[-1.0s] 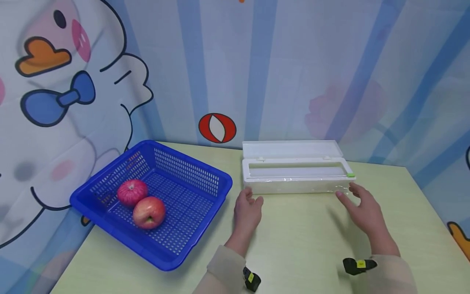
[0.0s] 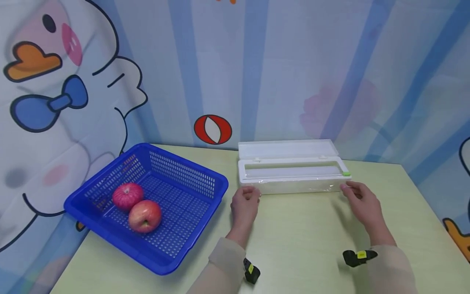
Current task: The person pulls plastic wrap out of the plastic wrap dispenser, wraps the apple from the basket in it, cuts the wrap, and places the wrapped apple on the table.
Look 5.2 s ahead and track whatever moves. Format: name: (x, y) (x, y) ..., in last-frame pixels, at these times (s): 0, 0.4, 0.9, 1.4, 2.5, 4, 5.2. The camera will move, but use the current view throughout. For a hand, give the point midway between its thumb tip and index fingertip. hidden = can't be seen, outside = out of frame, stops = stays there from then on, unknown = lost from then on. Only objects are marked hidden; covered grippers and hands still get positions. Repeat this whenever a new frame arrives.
clear plastic wrap sheet: (297, 185) (299, 185) (300, 184) (302, 177) (302, 163) (308, 142) (313, 132)
left hand: (255, 187) (255, 187) (258, 186) (259, 175) (258, 151) (255, 127) (256, 111)
right hand: (336, 181) (334, 181) (332, 183) (337, 173) (336, 150) (353, 125) (369, 109)

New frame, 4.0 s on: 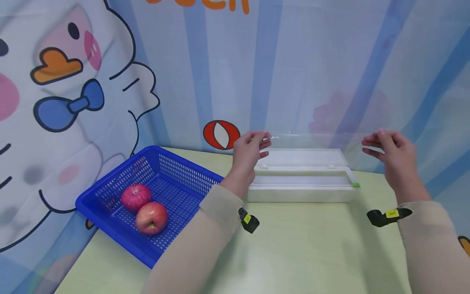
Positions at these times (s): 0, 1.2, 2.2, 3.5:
clear plastic wrap sheet: (316, 150) (322, 141) (327, 145) (335, 198)
left hand: (263, 134) (265, 118) (271, 118) (270, 185)
right hand: (363, 134) (380, 119) (398, 123) (414, 206)

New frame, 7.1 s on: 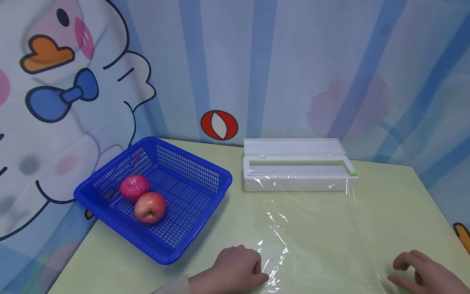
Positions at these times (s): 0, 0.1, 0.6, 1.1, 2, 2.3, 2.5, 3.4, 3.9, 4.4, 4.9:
pink striped apple: (134, 188) (134, 188) (134, 188) (134, 188) (134, 188) (134, 188) (134, 188) (134, 188) (134, 187) (134, 188) (137, 170)
clear plastic wrap sheet: (314, 238) (301, 238) stops
left hand: (259, 269) (261, 264) (268, 241) (253, 213) (205, 183) (184, 176) (171, 174) (147, 180) (145, 185) (146, 186) (152, 169)
right hand: (376, 264) (371, 259) (334, 226) (314, 215) (301, 214) (297, 219) (296, 221) stops

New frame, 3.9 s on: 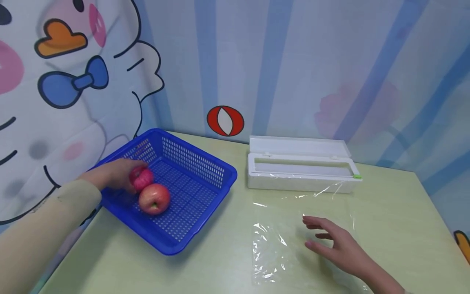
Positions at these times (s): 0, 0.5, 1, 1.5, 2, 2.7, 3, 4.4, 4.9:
pink striped apple: (141, 179) (141, 180) (145, 162) (189, 157) (241, 172) (285, 194) (286, 199) (303, 210) (308, 218)
left hand: (149, 177) (151, 178) (158, 161) (195, 158) (242, 173) (280, 195) (281, 199) (298, 206) (303, 215)
right hand: (298, 223) (297, 224) (296, 220) (292, 212) (289, 199) (287, 189) (285, 192) (304, 202) (310, 206)

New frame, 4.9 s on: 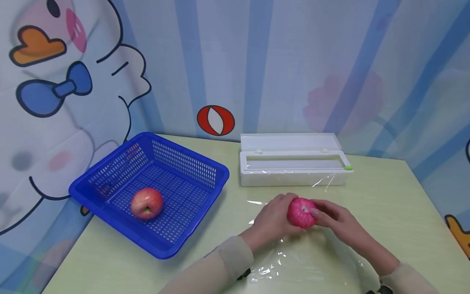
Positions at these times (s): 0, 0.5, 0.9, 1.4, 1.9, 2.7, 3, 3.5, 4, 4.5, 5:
clear plastic wrap sheet: (302, 235) (302, 235) (302, 235) (302, 235) (302, 235) (302, 235) (302, 232) (302, 231) (303, 224) stops
left hand: (297, 210) (297, 215) (296, 216) (290, 212) (271, 245) (251, 265) (250, 265) (253, 259) (253, 241) (257, 229) (257, 237)
right hand: (303, 201) (303, 205) (303, 206) (309, 208) (325, 242) (338, 284) (337, 287) (339, 284) (345, 261) (329, 256) (329, 273)

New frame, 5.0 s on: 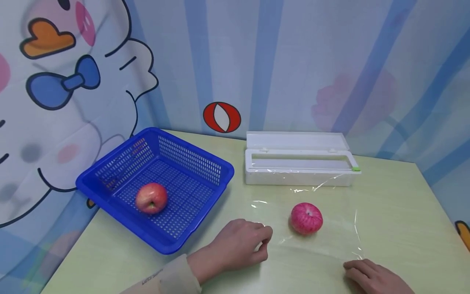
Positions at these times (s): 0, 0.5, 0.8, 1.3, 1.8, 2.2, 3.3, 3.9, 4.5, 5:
pink striped apple: (306, 219) (306, 219) (306, 219) (306, 219) (306, 219) (308, 218) (308, 218) (307, 215) (306, 212) (305, 209)
clear plastic wrap sheet: (308, 221) (308, 218) (308, 211) (307, 206) (305, 205) (307, 205) (308, 204) (306, 200) (305, 197) (304, 193)
left hand: (260, 237) (260, 228) (259, 214) (261, 200) (261, 199) (293, 206) (301, 215) (300, 212) (300, 209) (297, 203)
right hand: (333, 276) (345, 262) (345, 241) (345, 219) (337, 213) (337, 211) (316, 209) (309, 213) (303, 209) (302, 205)

